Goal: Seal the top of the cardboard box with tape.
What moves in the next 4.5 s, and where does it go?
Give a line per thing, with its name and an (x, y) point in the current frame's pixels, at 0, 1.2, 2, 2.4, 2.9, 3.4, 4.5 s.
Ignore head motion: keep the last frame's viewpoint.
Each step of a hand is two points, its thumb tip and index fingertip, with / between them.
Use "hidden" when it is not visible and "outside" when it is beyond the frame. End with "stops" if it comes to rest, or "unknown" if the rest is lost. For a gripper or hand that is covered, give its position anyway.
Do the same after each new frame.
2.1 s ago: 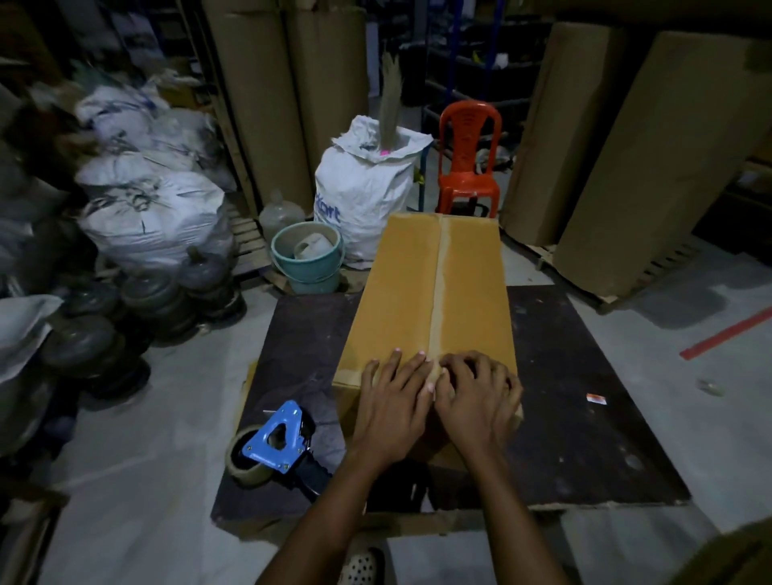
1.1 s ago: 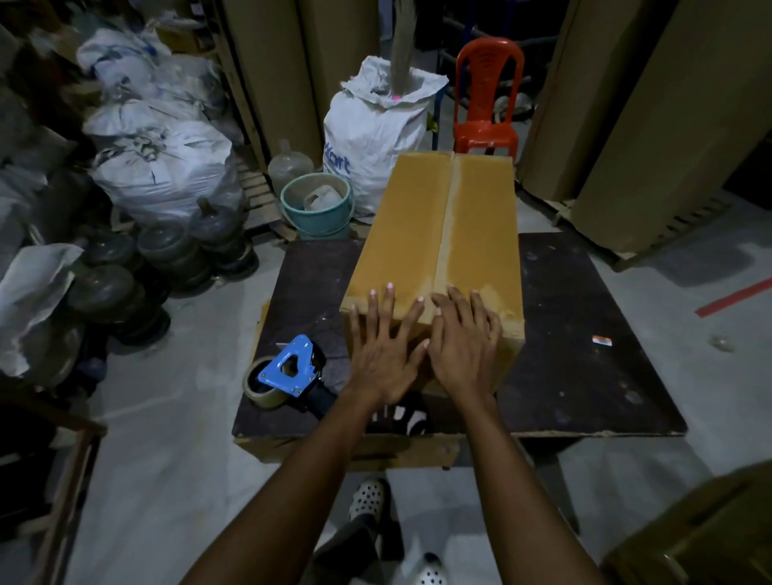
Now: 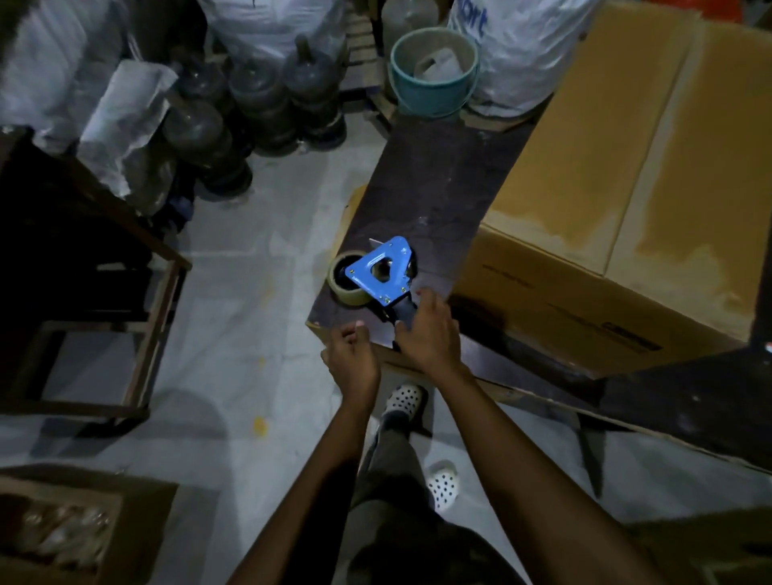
blue tape dispenser with tape roll: (378, 277) (386, 312) (512, 314) (574, 332) (656, 309) (716, 257) outside
left hand: (355, 323)/(356, 327) (329, 329)/(345, 323) (409, 350)/(421, 303) (443, 352)/(449, 312) (455, 268)/(472, 282) (490, 195)/(519, 203) (649, 180)/(662, 190)
right hand: (398, 324)/(417, 296) (395, 396)/(394, 386) (506, 424)/(495, 371) (548, 434)/(537, 398) (579, 407)/(579, 382) (605, 344)/(608, 352) (742, 367)/(722, 368)

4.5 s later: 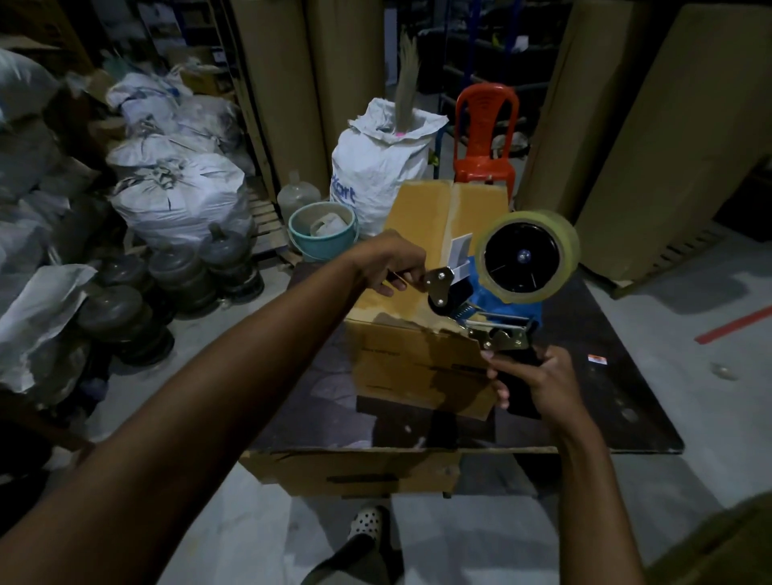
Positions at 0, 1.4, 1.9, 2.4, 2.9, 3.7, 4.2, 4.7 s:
brown cardboard box: (428, 302) (428, 302) (428, 302) (428, 302) (428, 302) (428, 302) (424, 237) (425, 254)
blue tape dispenser with tape roll: (504, 293) (503, 238) (475, 181) (467, 169) (465, 177) (457, 189) (458, 205) (456, 205)
left hand: (415, 274)/(421, 277) (455, 196)/(446, 194) (450, 172)/(451, 171) (452, 173)/(454, 172) (446, 190)/(444, 190) (456, 181)/(446, 194) (445, 202)/(460, 195) (443, 214)/(449, 219)
right hand: (486, 359)/(487, 366) (482, 290)/(494, 299) (458, 216)/(461, 227) (451, 202)/(454, 213) (450, 207)/(452, 216) (441, 220)/(443, 226) (439, 236)/(441, 242) (438, 236)/(440, 243)

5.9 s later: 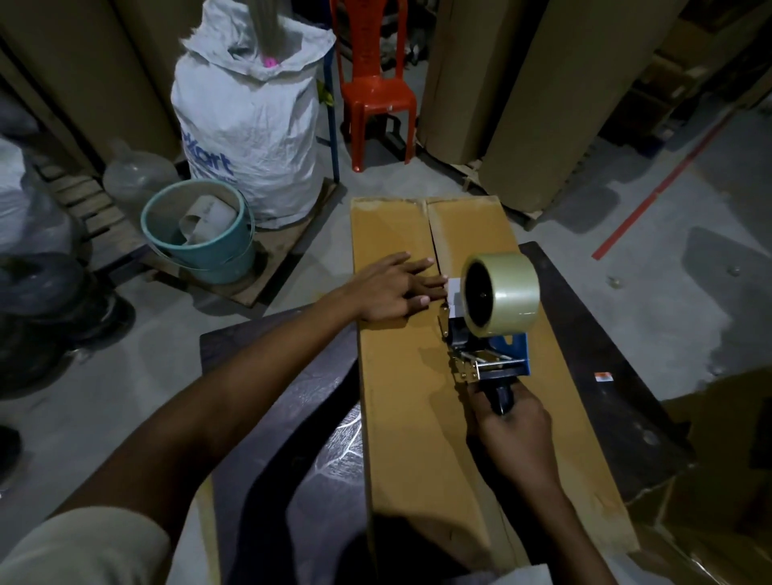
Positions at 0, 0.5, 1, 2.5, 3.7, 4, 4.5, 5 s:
brown cardboard box: (452, 374) (449, 381) (456, 390) (451, 403) (461, 425) (491, 444) (497, 464) (500, 442)
blue tape dispenser with tape roll: (491, 326) (485, 323) (520, 408) (541, 503) outside outside outside outside
left hand: (427, 298)/(442, 290) (427, 283)/(440, 274) (449, 330)/(461, 312) (463, 520)/(478, 409) (511, 583)/(527, 499) (520, 584)/(560, 527) (537, 580)/(576, 540) outside/(548, 511)
right hand: (475, 387)/(478, 398) (471, 384)/(476, 393) (501, 485)/(510, 502) outside outside outside outside outside

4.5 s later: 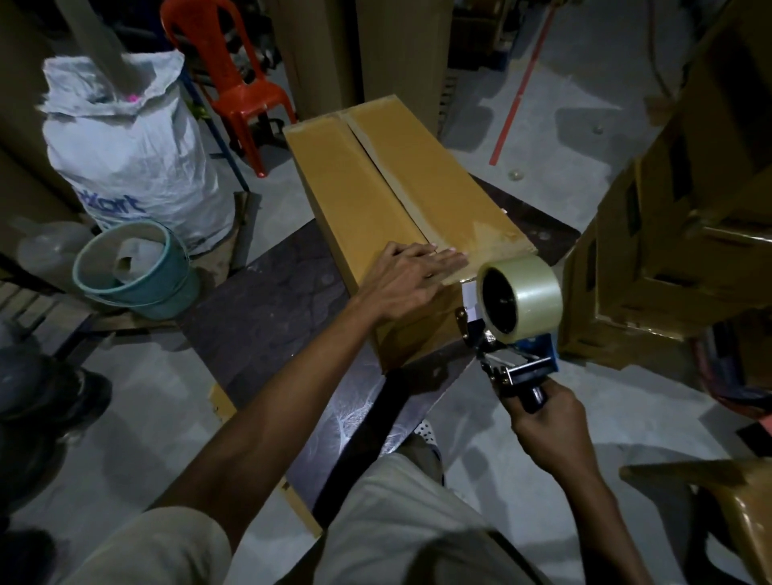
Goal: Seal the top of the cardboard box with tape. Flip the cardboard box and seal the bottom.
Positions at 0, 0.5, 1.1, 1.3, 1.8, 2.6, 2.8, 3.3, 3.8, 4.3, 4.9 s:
brown cardboard box: (398, 227) (402, 225) (407, 225) (408, 220) (404, 223) (403, 197) (411, 201) (409, 204) (405, 222) (398, 220) (402, 214)
blue tape dispenser with tape roll: (513, 327) (512, 360) (515, 358) (518, 358) (560, 213) (552, 159) (553, 168) (497, 138) (451, 113) (424, 102) (433, 95)
left hand: (446, 275)/(464, 249) (473, 280)/(456, 260) (479, 273)/(479, 237) (470, 280)/(481, 265) (348, 230)/(375, 223) (430, 230)/(447, 232) (451, 225)/(442, 202) (420, 198)/(418, 175) (379, 149)/(369, 130) (372, 130)/(363, 113) (369, 120)/(355, 119)
right hand: (499, 393)/(513, 405) (495, 412)/(512, 436) (496, 420)/(513, 441) (487, 419)/(505, 441) (496, 278)/(502, 303) (487, 204)/(483, 211) (477, 199)/(477, 208) (442, 164)/(442, 180) (406, 145)/(408, 151) (386, 135)/(389, 139) (400, 135)/(405, 138)

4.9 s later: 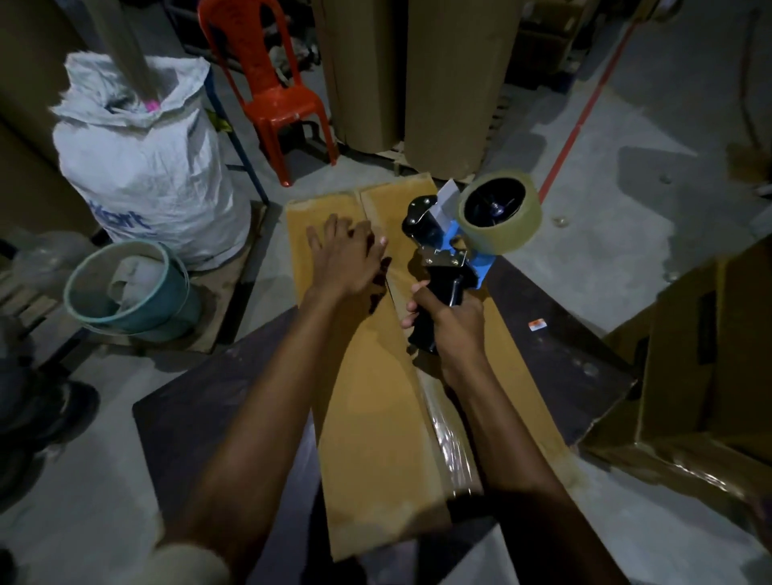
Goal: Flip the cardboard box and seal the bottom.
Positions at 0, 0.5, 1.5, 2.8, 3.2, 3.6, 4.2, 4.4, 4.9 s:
brown cardboard box: (408, 356) (438, 469) outside outside stops
blue tape dispenser with tape roll: (468, 241) (583, 454) (669, 523) outside outside outside outside outside (702, 517)
left hand: (381, 237)/(365, 224) (394, 507)/(365, 465) outside (714, 535)/(706, 510) (682, 491)/(714, 535) (650, 573)/(679, 580) (591, 485)/(599, 486) (606, 412)/(570, 369) (600, 308)/(590, 298)
right hand: (414, 289)/(420, 291) (483, 523)/(500, 523) outside/(582, 568) outside outside outside outside outside outside

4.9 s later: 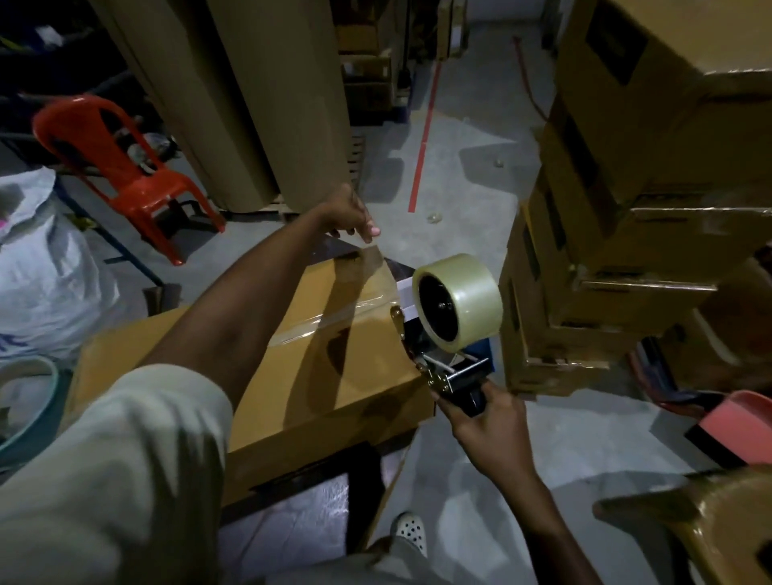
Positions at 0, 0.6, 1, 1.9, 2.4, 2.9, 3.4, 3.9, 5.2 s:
brown cardboard box: (277, 368) (277, 368) (277, 368) (236, 371) (238, 375) (240, 371) (241, 375) (242, 370) (243, 377)
blue tape dispenser with tape roll: (450, 332) (429, 320) (429, 316) (431, 310) (464, 352) (481, 392) (486, 412) (480, 423) (296, 517)
left hand: (378, 238)/(370, 234) (375, 245)/(369, 246) (382, 223)/(377, 222) (381, 246)/(374, 252) (382, 248)/(374, 252) (382, 244)/(374, 249) (381, 247)/(373, 248) (380, 240)/(372, 245) (383, 252)/(374, 254)
right hand: (434, 397)/(451, 399) (411, 379)/(430, 389) (412, 375)/(427, 380) (410, 370)/(423, 378) (439, 412)/(454, 429) (454, 455)/(469, 471) (462, 479)/(477, 499) (463, 497)/(490, 522) (363, 436)/(374, 441)

